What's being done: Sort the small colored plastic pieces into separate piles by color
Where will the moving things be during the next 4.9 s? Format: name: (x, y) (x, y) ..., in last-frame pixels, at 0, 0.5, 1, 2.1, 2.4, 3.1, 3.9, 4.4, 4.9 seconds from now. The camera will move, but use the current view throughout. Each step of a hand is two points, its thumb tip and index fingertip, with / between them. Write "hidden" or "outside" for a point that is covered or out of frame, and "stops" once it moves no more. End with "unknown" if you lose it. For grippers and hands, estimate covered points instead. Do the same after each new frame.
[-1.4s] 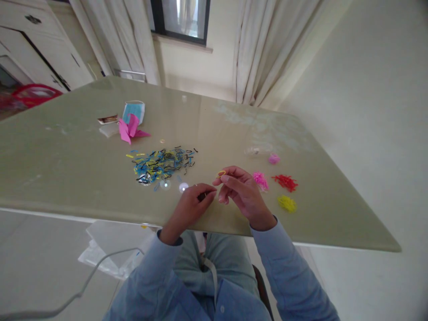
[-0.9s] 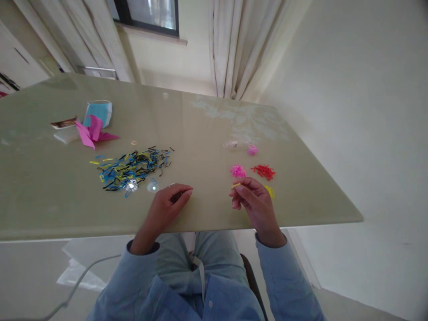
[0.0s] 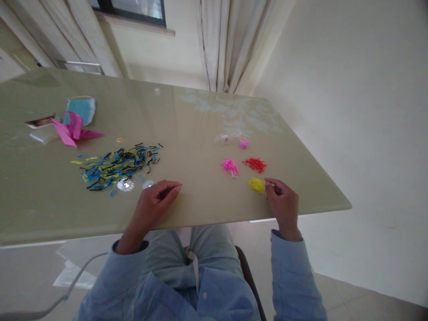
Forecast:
small yellow plastic piece: hidden hidden hidden (110, 169) (108, 168) (137, 176) (201, 176) (228, 174) (257, 179)
left hand: (180, 188)/(181, 188) (179, 187)/(182, 187) (116, 178)/(120, 174) (109, 170)/(113, 171) (108, 169)/(110, 171) (135, 175)/(140, 179) (201, 173)/(202, 180) (229, 173)/(229, 178) (255, 179)/(255, 184)
right hand: (268, 183)/(265, 180) (223, 192)/(218, 189) (226, 193)/(222, 191) (225, 194)/(223, 190) (225, 193)/(222, 190) (224, 193)/(221, 191) (225, 193)/(220, 191) (238, 200)/(231, 198) unknown

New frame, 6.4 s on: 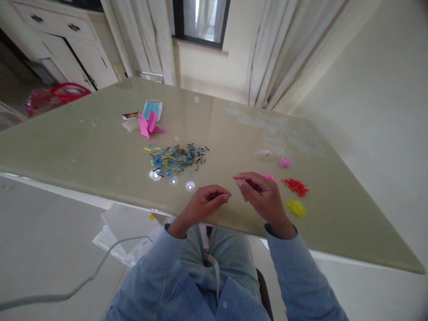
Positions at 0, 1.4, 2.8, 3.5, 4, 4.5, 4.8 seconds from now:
small yellow plastic piece: hidden hidden (184, 162) (190, 159) (234, 167) (250, 188) (255, 194)
left hand: (230, 196)/(230, 198) (229, 195)/(227, 200) (225, 188)/(227, 193) stops
right hand: (238, 182)/(232, 180) (185, 160)/(187, 163) (187, 160)/(191, 163) (190, 159)/(192, 167) (234, 171)/(226, 177) (253, 191)/(240, 195) (257, 198)/(245, 201)

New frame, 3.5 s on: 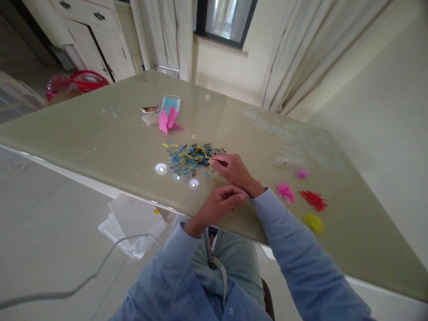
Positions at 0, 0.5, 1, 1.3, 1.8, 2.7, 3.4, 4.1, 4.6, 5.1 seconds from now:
small yellow plastic piece: (210, 160) (259, 174) (272, 198) (277, 204) (316, 221) hidden hidden hidden hidden hidden
left hand: (248, 195)/(246, 199) (248, 198)/(246, 202) (245, 197)/(244, 199) (245, 197)/(243, 199) (245, 199)/(244, 200) (247, 200)/(244, 200) (203, 180)/(204, 179) (183, 170)/(183, 172) (180, 170)/(181, 169) (181, 172)/(181, 172)
right hand: (211, 161)/(211, 169) (260, 179)/(249, 184) (276, 201)/(261, 204) (280, 209)/(265, 210) (320, 227)/(309, 223) (326, 232)/(315, 230) (284, 221)/(294, 242) stops

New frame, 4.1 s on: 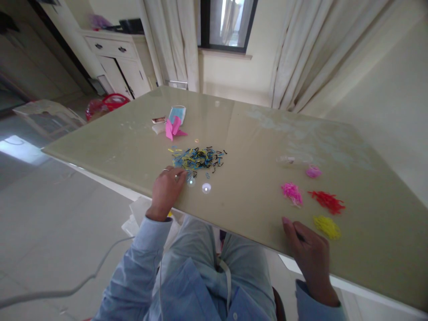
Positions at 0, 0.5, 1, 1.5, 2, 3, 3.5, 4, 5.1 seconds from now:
right hand: (285, 222)/(297, 244) (285, 221)/(297, 244) (285, 221)/(296, 244) (284, 221)/(296, 244) (284, 221)/(296, 244) (284, 221)/(296, 244) (284, 221)/(296, 245) (283, 221)/(296, 245) (275, 215)/(282, 237)

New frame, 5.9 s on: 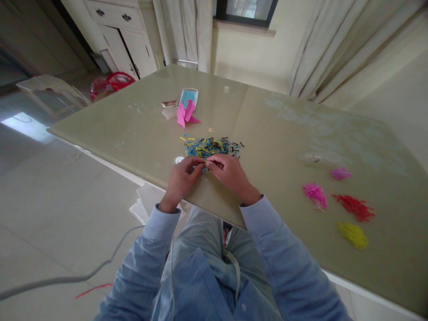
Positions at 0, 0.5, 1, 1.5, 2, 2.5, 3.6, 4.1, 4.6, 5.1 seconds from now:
small yellow plastic piece: (205, 164) (205, 164) (208, 164) (300, 195) (337, 210) (361, 219) hidden hidden hidden hidden
left hand: (203, 165)/(204, 162) (203, 166)/(201, 159) (207, 167)/(204, 166) (300, 202)/(290, 196) (339, 221)/(324, 211) (356, 223)/(353, 218) (295, 213)/(297, 214) (259, 195)/(260, 197) (253, 188)/(251, 191) (252, 187)/(246, 190)
right hand: (207, 163)/(204, 166) (208, 159)/(206, 158) (232, 190)/(226, 188) (286, 233)/(278, 229) (281, 233)/(275, 232) (310, 272)/(291, 276) (304, 252)/(293, 272) (261, 179)/(253, 177) (211, 151)/(208, 150) (209, 151)/(209, 153)

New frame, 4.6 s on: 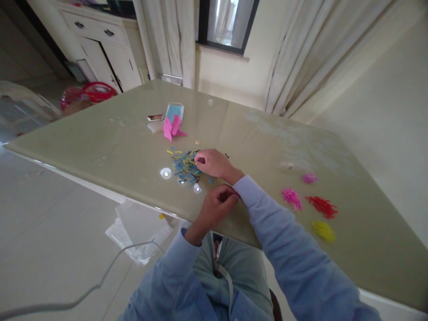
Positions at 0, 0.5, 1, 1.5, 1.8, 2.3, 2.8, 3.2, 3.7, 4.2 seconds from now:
small yellow plastic piece: hidden hidden (198, 164) (236, 161) (284, 196) (304, 214) (333, 234) (330, 233) hidden hidden
left hand: (240, 197)/(238, 200) (238, 196)/(234, 199) (240, 197)/(236, 201) (238, 193)/(235, 196) (238, 194)/(235, 196) (237, 194)/(235, 195) (236, 194)/(233, 194) (237, 194)/(233, 194) (239, 193)/(235, 194) (185, 163)/(186, 159)
right hand: (198, 163)/(196, 162) (197, 163)/(196, 165) (201, 163)/(199, 166) (237, 161)/(237, 169) (284, 198)/(279, 204) (308, 218)/(299, 225) (338, 232)/(331, 233) (338, 234)/(331, 234) (300, 222)/(286, 226) (306, 228)/(286, 229)

